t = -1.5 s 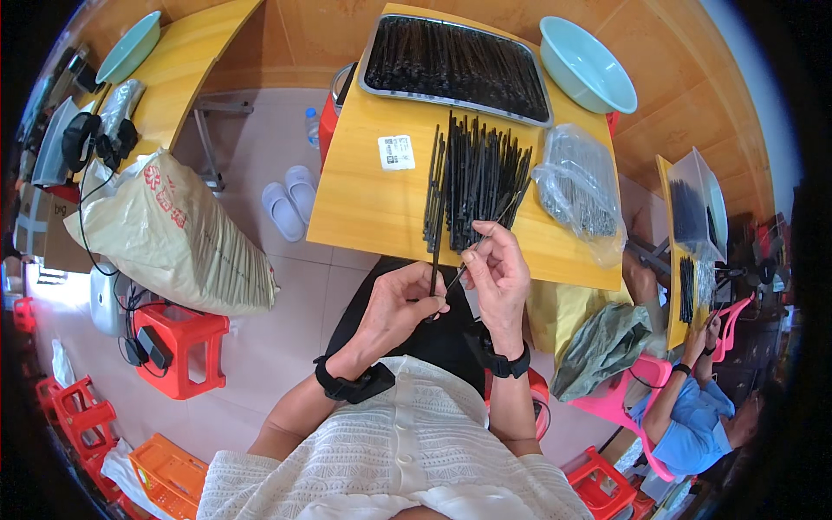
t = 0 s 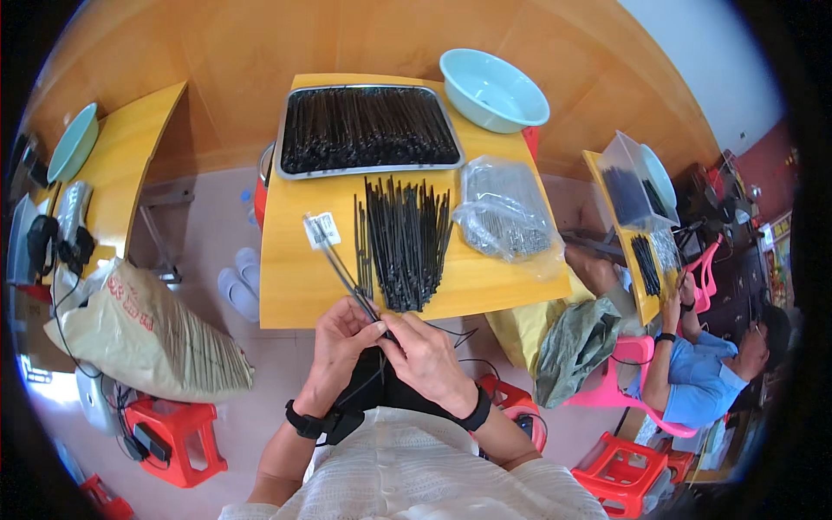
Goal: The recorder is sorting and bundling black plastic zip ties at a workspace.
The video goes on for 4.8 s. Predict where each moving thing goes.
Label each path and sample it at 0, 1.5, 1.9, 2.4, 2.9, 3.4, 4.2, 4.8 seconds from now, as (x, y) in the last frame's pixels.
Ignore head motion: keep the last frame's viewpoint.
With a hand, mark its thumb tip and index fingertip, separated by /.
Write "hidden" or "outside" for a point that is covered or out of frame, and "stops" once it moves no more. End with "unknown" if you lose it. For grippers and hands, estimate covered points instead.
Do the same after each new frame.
black hinged rib strip: (354, 286) (414, 123) hidden hidden hidden hidden hidden hidden
black hinged rib strip: (368, 252) (368, 252) (368, 252) (368, 252) (372, 250) (378, 277) (407, 295) (379, 298)
left hand: (382, 325)/(378, 303) (328, 258)/(322, 260) (326, 258)/(320, 262) (324, 256)/(319, 259) (321, 258)/(319, 257) (326, 265)/(323, 262) (410, 343)/(417, 345) (407, 360)/(406, 340)
right hand: (385, 342)/(386, 317) (413, 139)/(418, 132) (367, 140)/(383, 130) (409, 202)/(408, 192) (375, 310)/(379, 297) (405, 316)/(398, 304) (410, 324)/(409, 320) (437, 321)/(428, 320)

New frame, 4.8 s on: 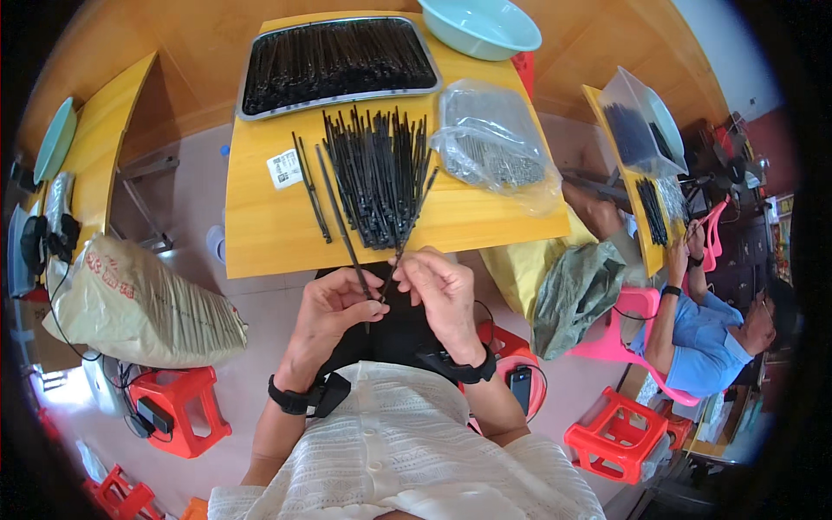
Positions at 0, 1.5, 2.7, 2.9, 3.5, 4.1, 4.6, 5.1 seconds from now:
black hinged rib strip: (348, 239) (308, 246) (345, 239) (346, 240) (336, 245) (331, 250) (331, 253) (349, 245)
thin silver metal wire: hidden (529, 200) (387, 229) (380, 231) (402, 246) (369, 220) (367, 214) (373, 220)
left hand: (379, 307)/(378, 285) (344, 305)/(341, 284) (370, 317)/(362, 259) (371, 320)/(363, 260) (365, 311)/(361, 296) (358, 302)/(357, 304) (362, 302)/(360, 300) (366, 300)/(351, 305)
right hand: (410, 261)/(400, 261) (544, 227)/(547, 228) (381, 281)/(369, 276) (377, 281)/(367, 278) (378, 281)/(373, 279) (381, 262)/(370, 258) (375, 260)/(377, 257) (370, 250)/(371, 243)

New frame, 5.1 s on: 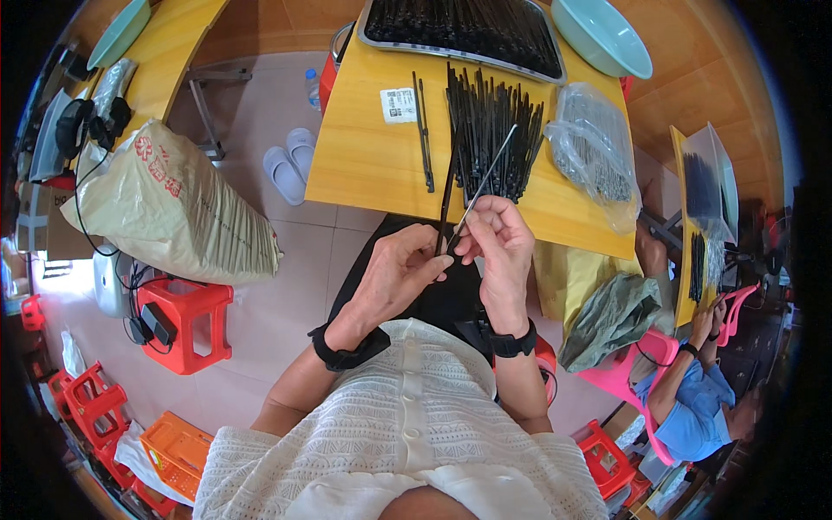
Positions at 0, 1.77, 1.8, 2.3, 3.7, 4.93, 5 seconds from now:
black hinged rib strip: (446, 201) (437, 210) (437, 210) (439, 217) (446, 224) (396, 195) (391, 188)
thin silver metal wire: (482, 185) (480, 197) (480, 197) (472, 198) (465, 207) hidden hidden
left hand: (448, 262)/(431, 263) (440, 258)/(439, 262) (439, 258)/(438, 262) (440, 264)/(438, 261) (443, 263)/(444, 268) (420, 224)/(425, 216) (411, 215)/(415, 205)
right hand: (471, 214)/(472, 207) (465, 220)/(475, 200) (464, 221)/(474, 200) (462, 218)/(469, 197) (455, 228)/(463, 206) (444, 238)/(450, 211) (428, 250)/(435, 223)

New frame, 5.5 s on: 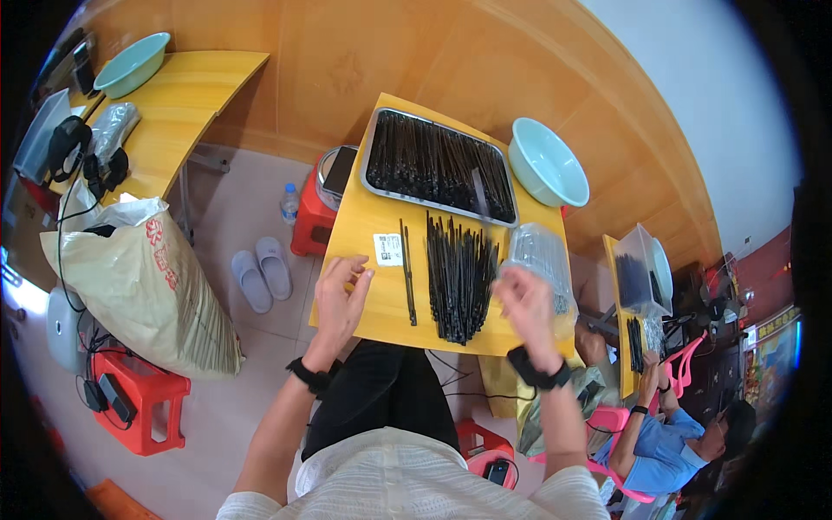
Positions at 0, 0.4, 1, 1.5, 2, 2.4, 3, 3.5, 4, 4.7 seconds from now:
black hinged rib strip: (487, 231) (509, 177) hidden hidden hidden hidden hidden hidden hidden hidden
black hinged rib strip: (408, 273) (408, 273) (408, 273) (408, 273) (408, 280) (419, 312) (438, 318) (424, 322) (411, 308) (401, 306)
left hand: (369, 273)/(365, 260) (384, 276)/(376, 269) (348, 262)/(345, 263) (354, 255)/(349, 259) (362, 269)/(358, 264) (405, 330)/(405, 332) (419, 362)/(418, 356) (423, 375)/(419, 360) (414, 367)/(405, 353) (402, 363)/(396, 349)
right hand: (496, 286)/(499, 278) (511, 195)/(513, 198) (563, 272)/(554, 271) (429, 334)/(430, 323) (412, 315)/(419, 307) (404, 346)/(415, 336) (422, 349)/(427, 334) (441, 352)/(437, 345) (539, 289)/(539, 289) (529, 280)/(535, 286)

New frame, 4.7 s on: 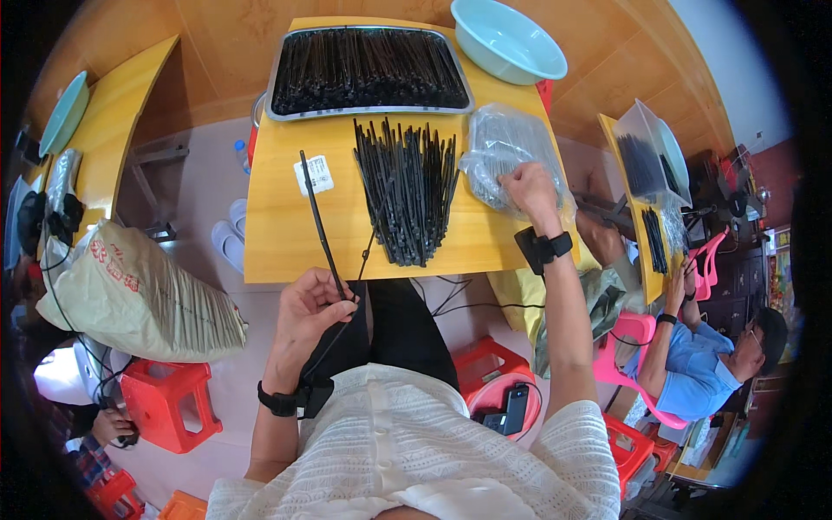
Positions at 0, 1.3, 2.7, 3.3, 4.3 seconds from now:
black hinged rib strip: (325, 240) (327, 245) (334, 238) (346, 237) (334, 235)
thin silver metal wire: hidden (530, 223) (549, 252) (404, 215) (372, 233)
left hand: (351, 304)/(341, 289) (354, 308)/(346, 293) (357, 301)/(347, 283) (375, 313)/(367, 278) (366, 317)/(356, 277)
right hand: (508, 176)/(517, 182) (534, 245)/(533, 246) (557, 275)/(559, 272) (410, 263)/(409, 260) (371, 287)/(372, 291)

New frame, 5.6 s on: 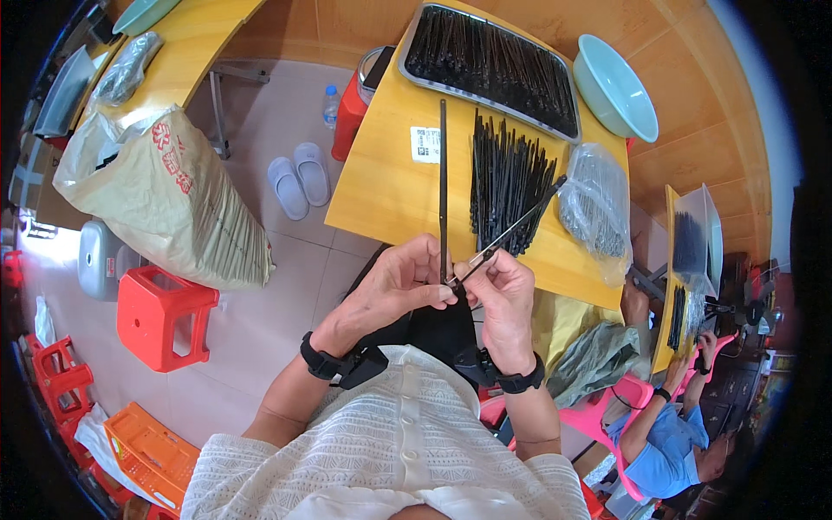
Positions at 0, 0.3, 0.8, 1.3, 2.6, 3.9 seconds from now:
black hinged rib strip: (443, 205) (451, 217) (421, 213) (438, 214) (442, 218) (436, 227)
thin silver metal wire: (504, 234) (502, 214) (479, 186) (496, 207) (479, 197) (472, 209)
left hand: (453, 289)/(453, 267) (447, 286)/(444, 280) (444, 276)/(447, 272) (444, 276)/(444, 272) (446, 277)/(440, 276) (431, 265)/(432, 269)
right hand: (463, 266)/(469, 274) (464, 257)/(463, 259) (472, 243)/(474, 239) (474, 229)/(479, 215) (461, 223)/(474, 193) (462, 233)/(488, 182)

